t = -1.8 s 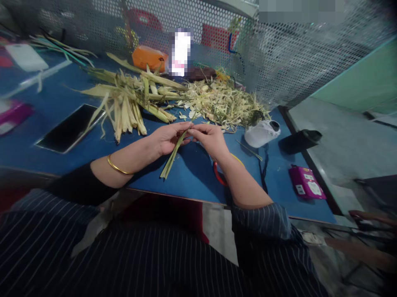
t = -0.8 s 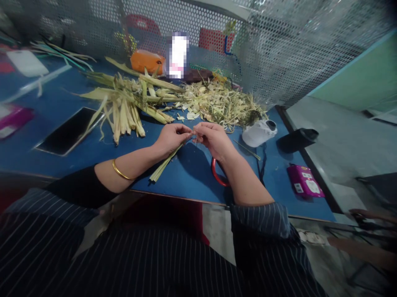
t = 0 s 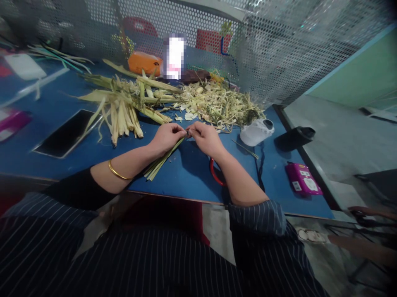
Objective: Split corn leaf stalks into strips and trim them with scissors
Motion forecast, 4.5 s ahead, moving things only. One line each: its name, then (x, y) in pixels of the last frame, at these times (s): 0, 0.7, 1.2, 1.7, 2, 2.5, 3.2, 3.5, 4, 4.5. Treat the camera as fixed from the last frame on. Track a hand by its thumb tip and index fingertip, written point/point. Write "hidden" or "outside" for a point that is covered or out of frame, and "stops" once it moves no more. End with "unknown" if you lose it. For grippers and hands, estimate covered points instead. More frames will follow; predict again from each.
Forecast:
bundle of green corn leaf strips: (166, 157) (168, 163) (173, 169) (171, 171) (170, 171) (161, 169) (165, 167) (162, 169) (165, 169) (165, 166)
left hand: (187, 133)/(186, 136) (188, 132)/(185, 135) (188, 138)/(186, 141) (188, 145)/(191, 147) (188, 145)/(191, 148) (187, 143)/(190, 146) (190, 140)/(189, 145) (190, 146)/(191, 150) (189, 145)/(187, 148) (189, 137)/(190, 142)

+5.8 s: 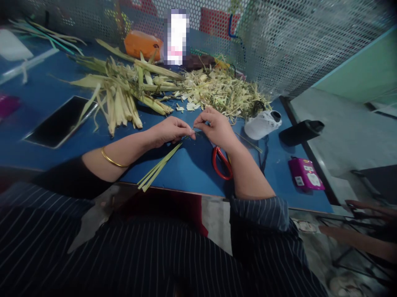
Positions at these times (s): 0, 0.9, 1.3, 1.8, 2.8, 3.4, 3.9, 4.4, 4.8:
bundle of green corn leaf strips: (164, 161) (167, 157) (168, 154) (167, 155) (166, 151) (166, 151) (165, 152) (163, 148) (163, 146)
left hand: (195, 134)/(195, 139) (193, 128)/(193, 131) (193, 127)/(191, 126) (193, 128)/(191, 127) (191, 128)/(191, 126) (188, 127)/(190, 125) (186, 124)/(190, 124) (190, 122)/(190, 123) (188, 120)/(186, 122)
right hand: (196, 124)/(194, 127) (197, 124)/(200, 129) (193, 133)/(198, 137) (194, 127)/(194, 130) (187, 128)/(191, 120) (188, 130)/(192, 121) (186, 125)/(191, 120) (188, 125)/(189, 127) (191, 122)/(191, 125)

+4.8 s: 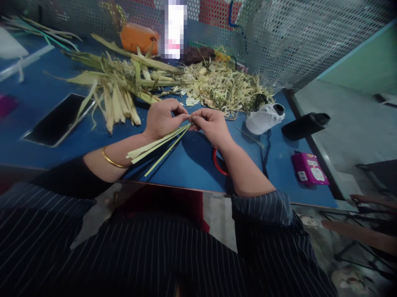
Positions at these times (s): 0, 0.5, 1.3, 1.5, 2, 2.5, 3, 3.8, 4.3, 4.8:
bundle of green corn leaf strips: (162, 143) (172, 138) (169, 145) (167, 146) (168, 145) (170, 152) (176, 158) (175, 159) (174, 157) (175, 154)
left hand: (187, 116)/(185, 118) (183, 112)/(181, 115) (189, 111)/(182, 113) (188, 113)/(182, 113) (186, 113)/(181, 117) (193, 121)/(187, 125) (192, 131)/(192, 130) (192, 122)/(190, 127) (192, 123)/(188, 123) (190, 126)/(188, 122)
right hand: (190, 117)/(190, 120) (202, 111)/(202, 116) (187, 115)/(193, 121) (189, 118)/(194, 121) (192, 116)/(195, 120) (192, 117)/(194, 124) (190, 117)/(189, 118) (192, 123)/(196, 124) (189, 116)/(197, 120) (194, 117)/(193, 115)

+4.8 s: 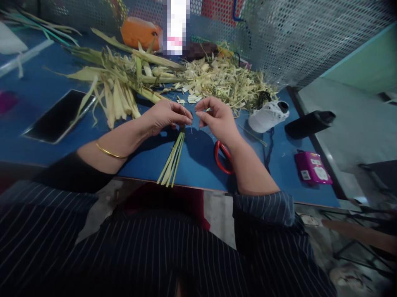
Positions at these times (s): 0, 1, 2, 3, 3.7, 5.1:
bundle of green corn leaf strips: (176, 152) (163, 142) (166, 141) (167, 136) (173, 141) (171, 134)
left hand: (192, 123)/(190, 120) (191, 120)/(191, 118) (188, 117)/(192, 118) (188, 112)/(186, 116) (186, 104)/(182, 107) (190, 114)/(192, 114)
right hand: (196, 114)/(195, 112) (192, 125)/(194, 122) (189, 116)/(194, 114) (198, 113)/(199, 116) (194, 110)/(197, 118) (199, 107)/(198, 110)

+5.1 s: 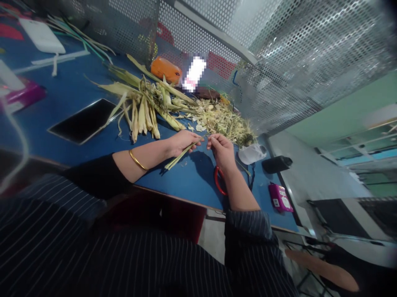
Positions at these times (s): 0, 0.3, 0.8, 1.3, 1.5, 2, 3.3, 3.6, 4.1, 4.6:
bundle of green corn leaf strips: (183, 153) (182, 154) (180, 153) (180, 152) (180, 151) (178, 151) (177, 146) (174, 145) (175, 138) (175, 139)
scissors with red and yellow handles: (220, 177) (220, 177) (220, 177) (220, 177) (220, 177) (220, 177) (224, 164) (231, 158) (221, 156) (219, 151)
left hand: (201, 141)/(204, 141) (202, 136)/(204, 139) (205, 138)/(201, 141) (205, 137)/(200, 141) (205, 138)/(201, 141) (204, 135)/(205, 137) (203, 126)/(198, 127) (202, 124)/(196, 127) (197, 122)/(198, 124) (196, 122)/(189, 129)
right hand: (211, 138)/(209, 139) (209, 140)/(208, 141) (204, 143)/(203, 145) (205, 142)/(205, 144) (205, 142)/(205, 145) (211, 138)/(208, 140) (224, 173)/(226, 163) (236, 167)/(217, 156) (242, 151)/(204, 155) (229, 142)/(201, 150)

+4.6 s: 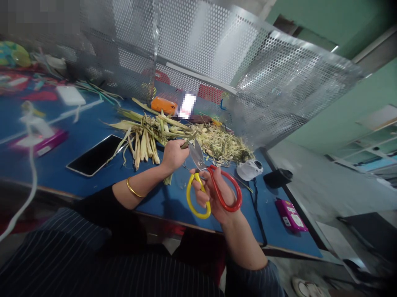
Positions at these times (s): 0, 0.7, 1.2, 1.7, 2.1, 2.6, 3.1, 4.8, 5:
bundle of green corn leaf strips: (173, 164) (178, 167) (189, 172) (215, 145) (206, 141) (192, 146) (192, 147) (199, 167) (196, 168)
scissors with red and yellow handles: (205, 174) (216, 173) (221, 177) stops
left hand: (190, 147)/(185, 154) (195, 138)/(198, 147) (188, 146)/(200, 154) (203, 162)/(204, 165) (202, 163)/(202, 168) (193, 150)/(196, 153) (192, 150)/(194, 154) (196, 154)/(199, 155) (199, 159)/(200, 159)
right hand: (217, 165)/(195, 173) (211, 176)/(215, 169) (189, 162)/(181, 158) (210, 149)/(210, 152) (208, 150)/(208, 152) (203, 157)/(201, 155) (207, 152)/(209, 155) (201, 162)/(192, 155) (201, 159)/(193, 156)

